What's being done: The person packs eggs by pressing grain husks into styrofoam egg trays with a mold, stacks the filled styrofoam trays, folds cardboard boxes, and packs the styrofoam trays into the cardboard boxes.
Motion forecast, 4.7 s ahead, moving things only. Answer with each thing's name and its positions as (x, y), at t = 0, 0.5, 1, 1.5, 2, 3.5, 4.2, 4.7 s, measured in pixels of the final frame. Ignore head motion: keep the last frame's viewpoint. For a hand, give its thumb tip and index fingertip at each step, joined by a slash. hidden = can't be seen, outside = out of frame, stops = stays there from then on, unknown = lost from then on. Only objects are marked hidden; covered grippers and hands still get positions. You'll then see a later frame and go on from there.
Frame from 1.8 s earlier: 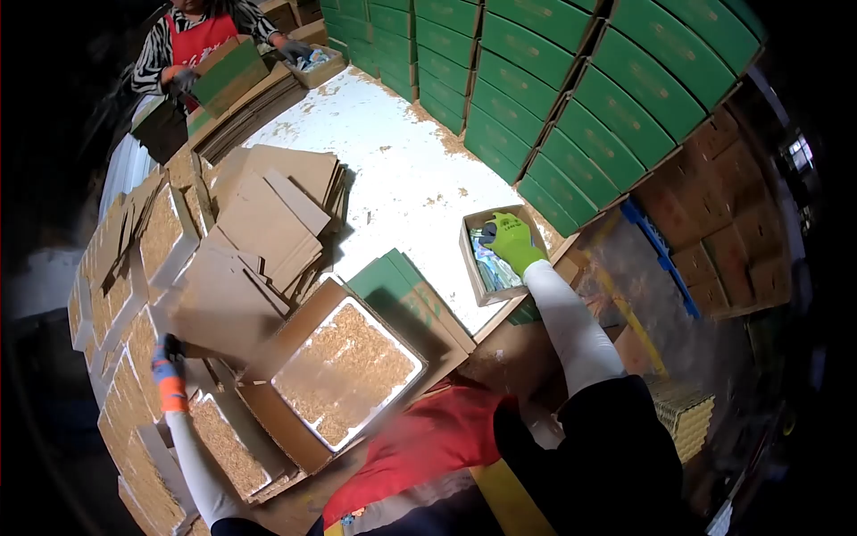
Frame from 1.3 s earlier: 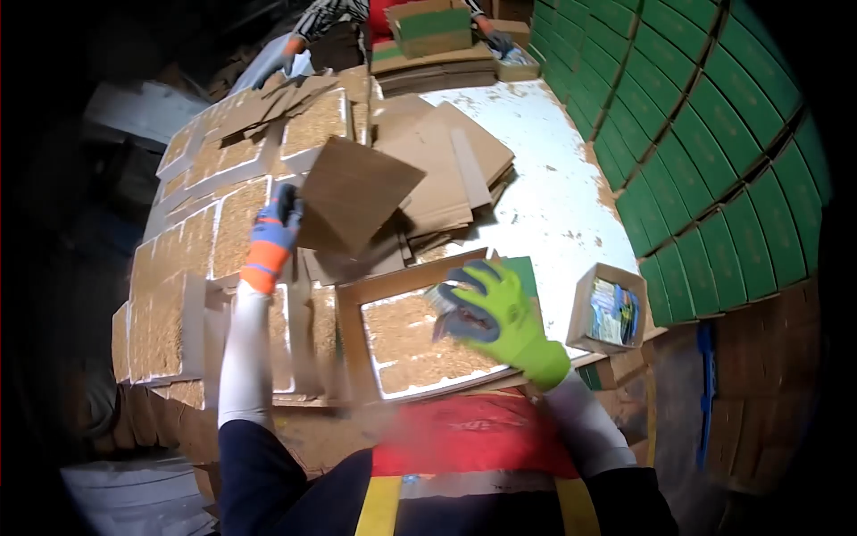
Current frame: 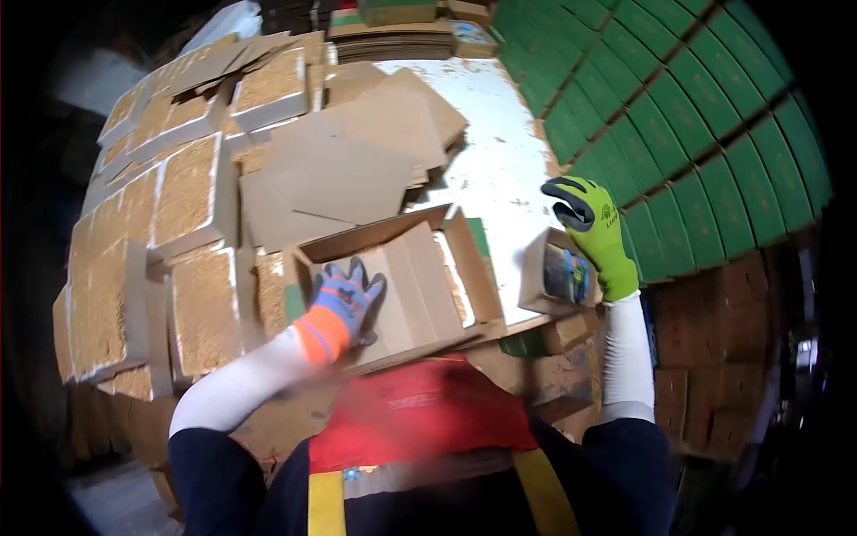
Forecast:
green and brown cardboard box: (395, 288) (395, 288) (395, 288) (408, 270) (513, 172) (516, 163) stops
green and brown cardboard box: (475, 250) (475, 250) (475, 250) (475, 250) (475, 250) (347, 264) (359, 251) (358, 273)
brown cardboard liner sheet: (395, 295) (406, 290) (406, 290) (388, 285) (510, 183) (524, 164) stops
small cardboard box of packets: (560, 273) (548, 271) (538, 284) stops
left hand: (370, 337)/(379, 277) (384, 304)/(387, 256) (318, 323)/(315, 299) (341, 291)/(321, 276) (488, 182)/(462, 176) (355, 316)/(339, 280) (352, 281)/(344, 245) (315, 275)/(242, 252)
right hand: (558, 211)/(548, 191) (570, 287)/(575, 294) (524, 282)/(532, 264) (449, 264)/(464, 233) (554, 175)/(551, 163) (391, 218)/(393, 198) (462, 329)/(416, 245) (392, 219)/(391, 170)

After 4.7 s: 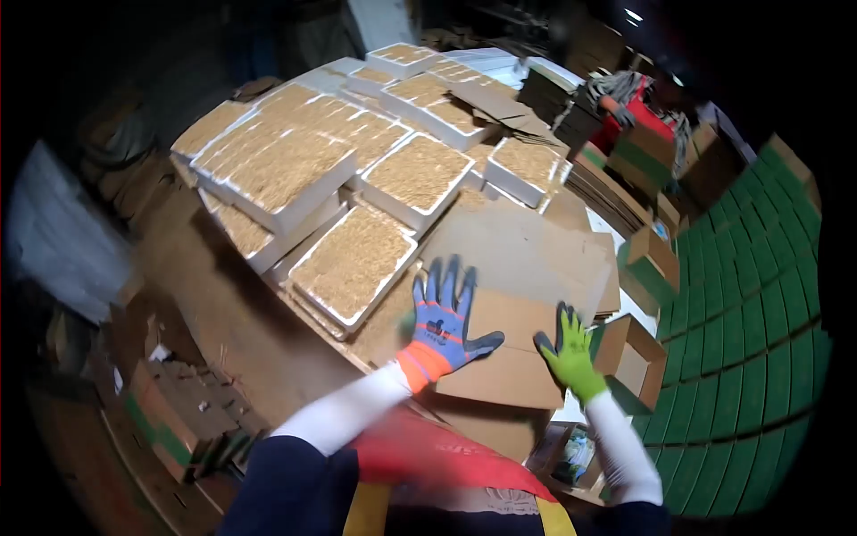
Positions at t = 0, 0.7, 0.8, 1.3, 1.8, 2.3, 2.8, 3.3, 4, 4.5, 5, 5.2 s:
green and brown cardboard box: (495, 348) (497, 374) (497, 373) (493, 361) (502, 394) (496, 376) (490, 365) (490, 365) (490, 365) (489, 358) (631, 317) (634, 346)
styrofoam tray filled with husks: (351, 264) (351, 264) (351, 264) (360, 285) (441, 276) (511, 374) (466, 363) (466, 363) hidden hidden hidden hidden
brown cardboard liner sheet: hidden hidden hidden hidden hidden (491, 259) (519, 268) (526, 291) (503, 369) (490, 361) (632, 326) (631, 352)
left hand: (499, 328)/(474, 270) (449, 343)/(441, 323) (447, 348)/(440, 335) (468, 335)/(446, 310) (459, 335)/(458, 303) (435, 321)/(437, 315) (512, 266)/(536, 239) (515, 258)/(525, 249) (466, 394)/(474, 399) (461, 356)/(441, 319) (600, 310)/(594, 313) (613, 333)/(603, 321)
right hand: (549, 336)/(574, 305) (568, 377)/(583, 355) (561, 287)/(566, 264) (394, 261)/(409, 272) (514, 269)/(522, 258) (558, 395)/(571, 383) (521, 391)/(525, 384) (586, 450)/(590, 454) (589, 408)/(601, 394) (510, 381)/(552, 372) (678, 382)/(681, 373) (661, 409)/(659, 406)

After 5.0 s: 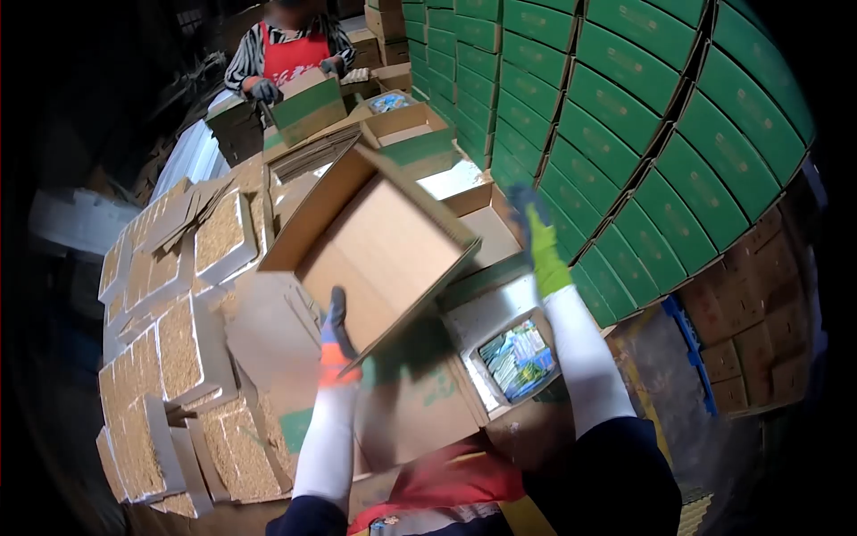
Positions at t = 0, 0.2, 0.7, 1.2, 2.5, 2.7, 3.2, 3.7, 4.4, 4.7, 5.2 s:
green and brown cardboard box: (372, 252) (447, 226) (472, 227) stops
green and brown cardboard box: (388, 395) (388, 395) (388, 395) (401, 397) (300, 429) (302, 435) (317, 425) (318, 405) (313, 443) (326, 439) (350, 429)
styrofoam tray filled with husks: (185, 348) (185, 348) (185, 348) (185, 348) (185, 348) (185, 348) (185, 348) (185, 348) (196, 354) (197, 369) (324, 440)
brown cardboard liner sheet: (379, 259) (450, 234) (482, 219) stops
left hand: (338, 291)/(351, 285) (409, 252)/(399, 247) (406, 261)/(397, 273) (341, 386)/(331, 374) (327, 444)/(322, 423) (308, 451)/(307, 426) (298, 436)/(239, 431) (272, 469)/(254, 437) (288, 472)/(260, 455) (285, 465)/(256, 453) (283, 463)/(267, 448)
right hand: (518, 202)/(513, 190) (549, 220)/(546, 217) (544, 243)/(548, 239) (440, 405)/(469, 382) (281, 354)/(258, 297) (393, 477)/(352, 440) (335, 372)/(309, 336) (411, 430)/(394, 397) (180, 311)/(198, 301) (197, 341)/(202, 330) (344, 421)/(352, 389)

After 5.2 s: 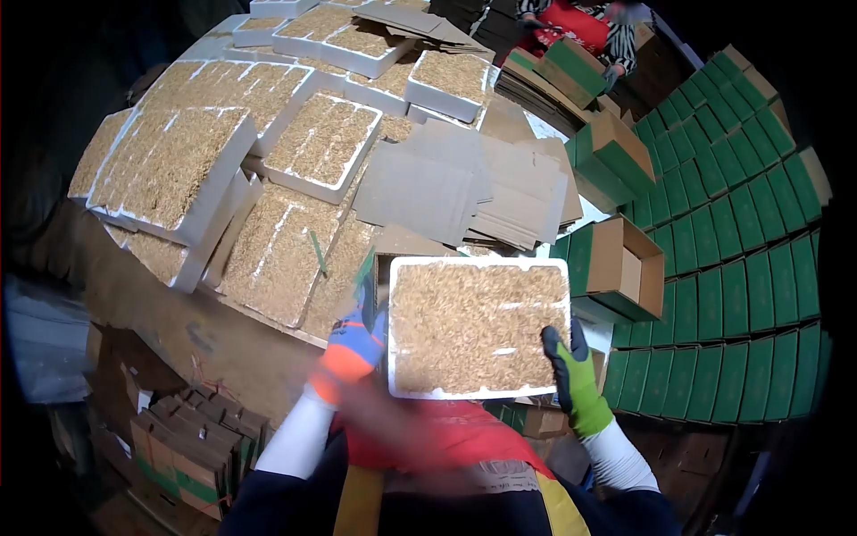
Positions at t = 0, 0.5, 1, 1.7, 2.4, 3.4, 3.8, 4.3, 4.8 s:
green and brown cardboard box: (462, 328) (443, 321) (443, 321) (443, 321) (448, 322) (633, 259) (645, 262) (652, 264) (652, 264)
green and brown cardboard box: (402, 244) (402, 244) (402, 244) (402, 244) (402, 244) (402, 244) (402, 244) (444, 316) (476, 251)
styrofoam tray filled with husks: (479, 327) (431, 323) (429, 325) (429, 325) hidden hidden hidden hidden hidden
brown cardboard liner sheet: (408, 194) (408, 194) (435, 183) (505, 193) (465, 327) (642, 270) (648, 261) (662, 267) (662, 267)
left hand: (384, 312)/(366, 282) (375, 231)/(368, 212) (384, 187)/(404, 148) (432, 198)/(453, 181) (379, 328)/(383, 307) (616, 238)/(599, 235) (614, 246)/(592, 239) (376, 362)/(342, 324) (483, 286)/(509, 228)
right hand: (548, 330)/(551, 309) (481, 334)/(495, 332) (592, 367)/(604, 361) (585, 338)/(589, 324) (512, 331)/(514, 307) (626, 337)/(638, 325) (632, 321)/(641, 323) (514, 372)/(538, 364) (562, 268)/(561, 254)

